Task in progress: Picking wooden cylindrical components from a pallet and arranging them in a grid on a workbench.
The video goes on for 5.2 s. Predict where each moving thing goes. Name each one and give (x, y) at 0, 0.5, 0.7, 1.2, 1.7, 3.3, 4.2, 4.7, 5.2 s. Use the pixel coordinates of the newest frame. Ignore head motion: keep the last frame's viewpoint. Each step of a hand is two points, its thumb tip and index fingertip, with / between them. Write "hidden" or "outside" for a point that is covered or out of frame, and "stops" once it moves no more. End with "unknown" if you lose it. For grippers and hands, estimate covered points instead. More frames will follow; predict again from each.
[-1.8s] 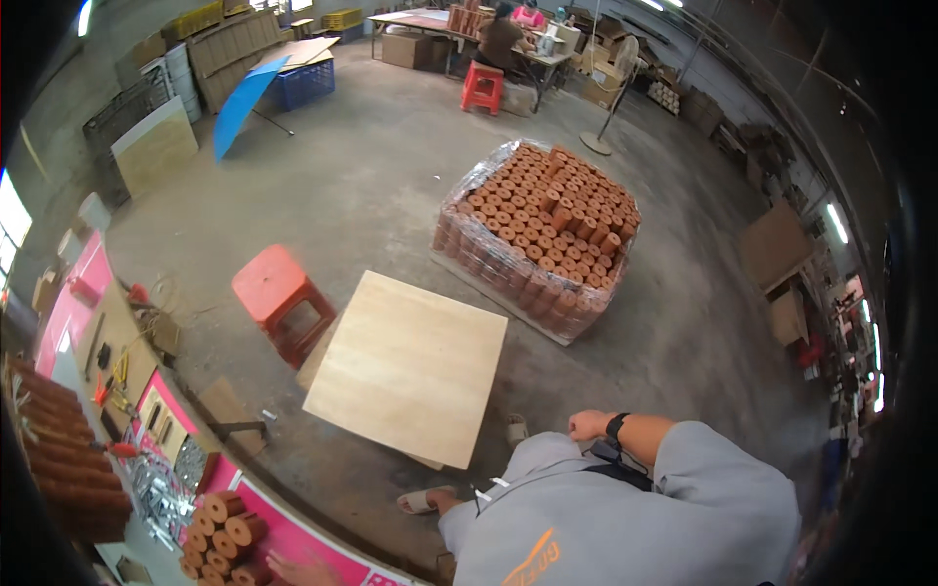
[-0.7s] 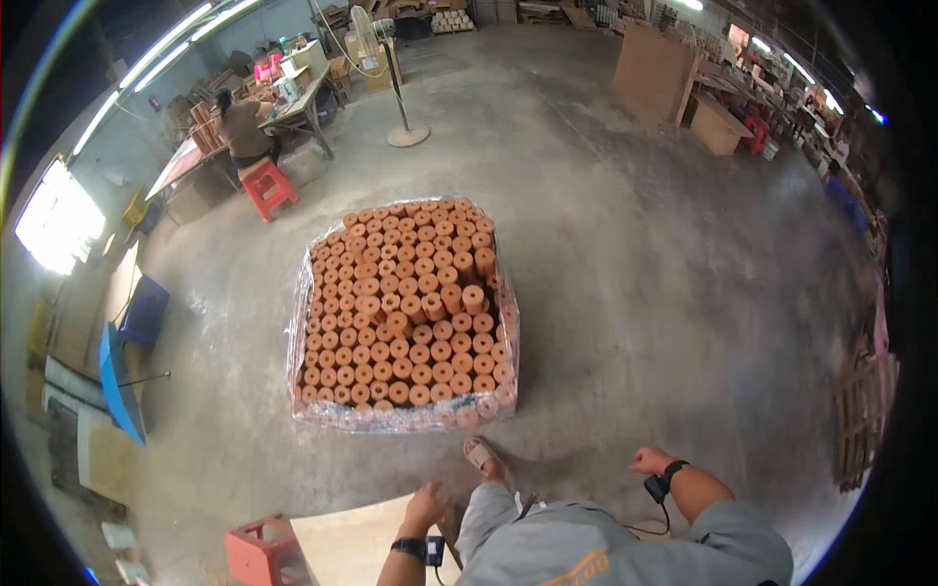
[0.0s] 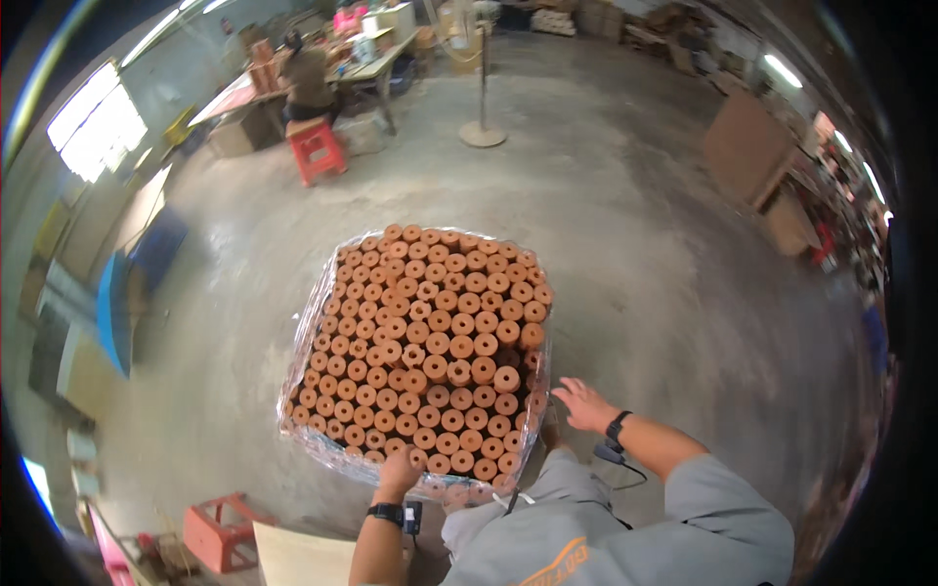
bunch of brown wooden cylinders: (425, 384) (425, 384) (425, 384) (428, 383) (432, 388) (427, 500) outside outside outside
bunch of brown wooden cylinders: (501, 387) (501, 387) (501, 387) (493, 387) (493, 389) (565, 395) (511, 472) (476, 512) outside
left hand: (424, 461)/(412, 447) (443, 407)/(412, 396) (456, 392)/(426, 380) (457, 391)/(429, 380) (450, 400)/(431, 387) (447, 496)/(428, 488) outside outside outside
right hand: (570, 414)/(556, 392) (505, 377)/(478, 374) (508, 377)/(484, 375) (510, 383)/(489, 382) (512, 387)/(492, 385) (566, 409)/(555, 387) (531, 473)/(515, 469) (484, 530)/(468, 521) outside

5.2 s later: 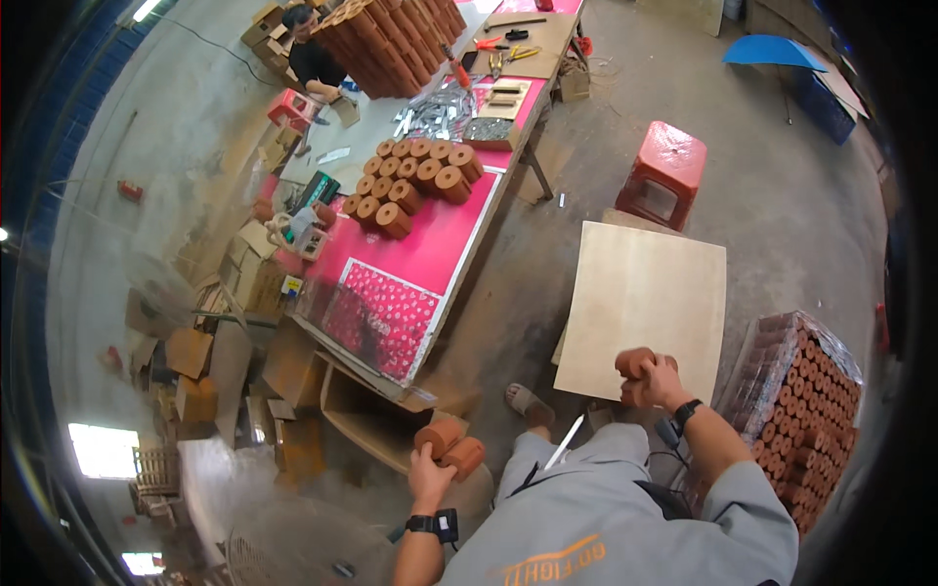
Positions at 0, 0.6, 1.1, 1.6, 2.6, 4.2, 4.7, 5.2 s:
bunch of brown wooden cylinders: (448, 445) (410, 395) (403, 337) (412, 293) (411, 286) hidden hidden hidden
bunch of brown wooden cylinders: (640, 374) (470, 276) (424, 219) (409, 202) (418, 184) stops
brown wooden cylinder: hidden hidden hidden hidden hidden (332, 268) (336, 173) (357, 158)
brown wooden cylinder: hidden hidden hidden hidden hidden (372, 245) (357, 134) (367, 139)
left hand: (453, 467)/(428, 445) (413, 419)/(394, 398) (408, 355)/(393, 335) (421, 305)/(410, 286) (408, 310)/(391, 275) (371, 293)/(339, 283) (370, 198)/(339, 193) (392, 181)/(362, 176)
right hand: (636, 388)/(641, 369) (491, 304)/(481, 285) (452, 246)/(436, 243) (459, 243)/(445, 227) (437, 301)/(417, 297) (408, 268)/(388, 249) (389, 159)/(377, 136) (401, 165)/(380, 147)

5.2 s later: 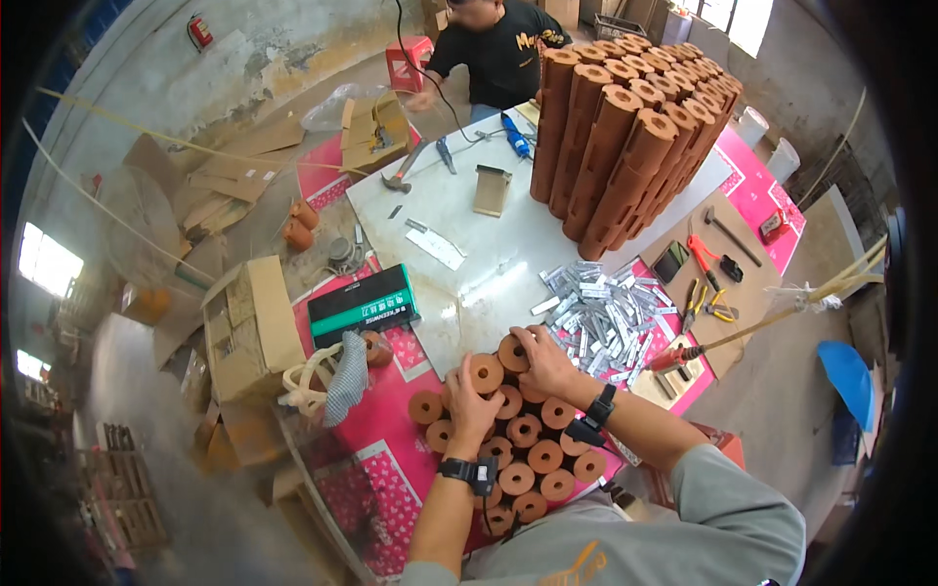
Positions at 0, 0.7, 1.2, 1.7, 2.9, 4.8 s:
brown wooden cylinder: (484, 374) (477, 378) (476, 393) hidden hidden hidden
brown wooden cylinder: (516, 352) (512, 360) (510, 381) hidden hidden hidden
left hand: (497, 392)/(467, 355) (496, 400)/(452, 369) (433, 529)/(399, 523) outside outside outside
right hand: (522, 378)/(515, 331) (525, 373)/(516, 326) (499, 501)/(476, 491) (450, 571)/(437, 565) outside unknown

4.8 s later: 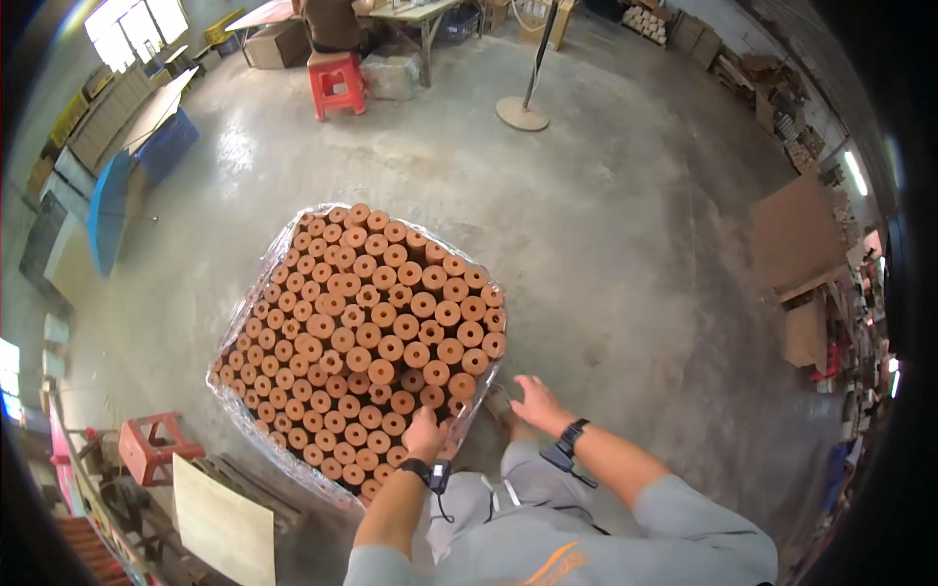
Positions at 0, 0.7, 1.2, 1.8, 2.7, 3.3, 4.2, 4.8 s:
bunch of brown wooden cylinders: hidden (444, 381) (445, 383) (446, 382) (440, 389) (421, 417) (466, 560) outside
bunch of brown wooden cylinders: hidden (474, 355) (476, 359) (477, 359) (476, 359) (465, 372) (420, 509) outside
left hand: (445, 424)/(432, 407) (462, 399)/(445, 374) (455, 398)/(448, 368) (458, 399)/(449, 367) (452, 403)/(445, 381) (438, 440)/(429, 415) (501, 573)/(467, 545) outside
right hand: (514, 402)/(517, 379) (478, 377)/(471, 349) (479, 377)/(473, 349) (480, 379)/(475, 351) (488, 372)/(484, 348) (482, 384)/(472, 358) (472, 508)/(430, 495) (484, 577)/(442, 581)

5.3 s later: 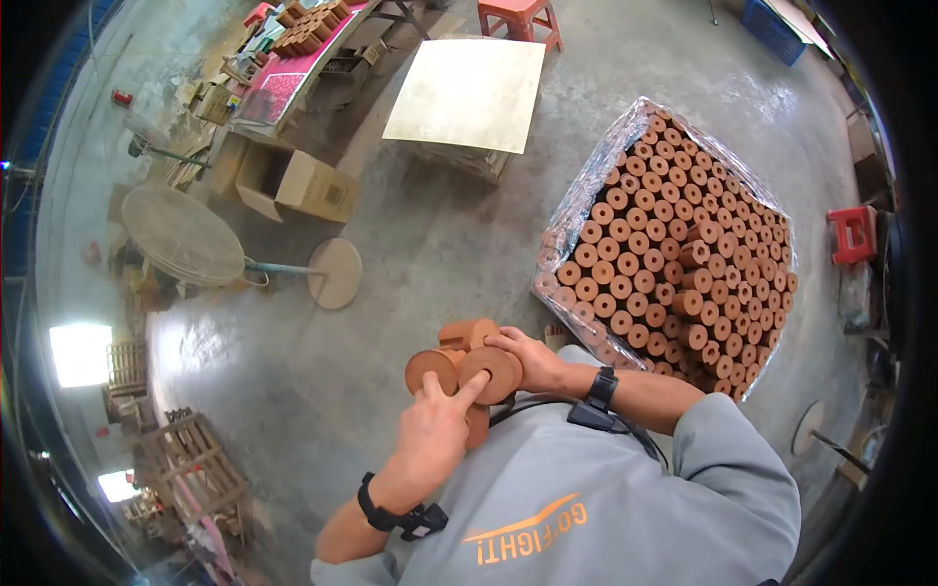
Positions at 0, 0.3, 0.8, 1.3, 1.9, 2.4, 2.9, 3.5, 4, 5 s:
bunch of brown wooden cylinders: (463, 382) (443, 358) (378, 276) (338, 210) (294, 133) (276, 87) (268, 39) (278, 40) (286, 47) (282, 41)
bunch of brown wooden cylinders: (472, 338) (465, 323) (417, 257) (386, 205) (339, 136) (316, 89) (307, 36) (311, 20) (315, 21) (310, 14)
left hand: (458, 421)/(481, 375) (443, 395)/(461, 353) (371, 308)/(391, 270) (339, 232)/(351, 200) (296, 149)/(304, 125) (272, 101)/(281, 82) (268, 47)/(274, 33) (279, 44)/(282, 35) (289, 50)/(290, 42) (291, 41)/(275, 45)
right hand: (494, 386)/(483, 343) (490, 371)/(475, 328) (435, 302)/(427, 261) (393, 238)/(390, 207) (339, 160)/(338, 138) (314, 109)/(315, 90) (309, 47)/(299, 44) (313, 24)/(308, 24) (317, 25)/(311, 25) (313, 13)/(312, 4)

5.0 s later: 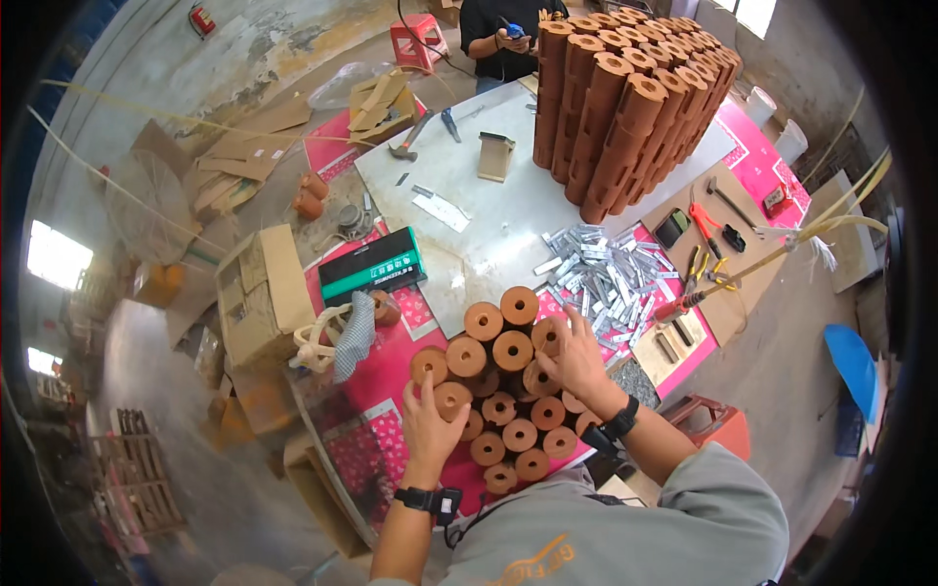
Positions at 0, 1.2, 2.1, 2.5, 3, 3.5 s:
left hand: (466, 410)/(428, 373) (455, 383)/(418, 362) (447, 391)/(394, 365) (469, 421)/(453, 383) stops
right hand: (543, 353)/(553, 318) (481, 376)/(457, 347) (555, 333)/(565, 293) (546, 347)/(566, 319) (539, 401)/(554, 359) (528, 419)/(533, 385)

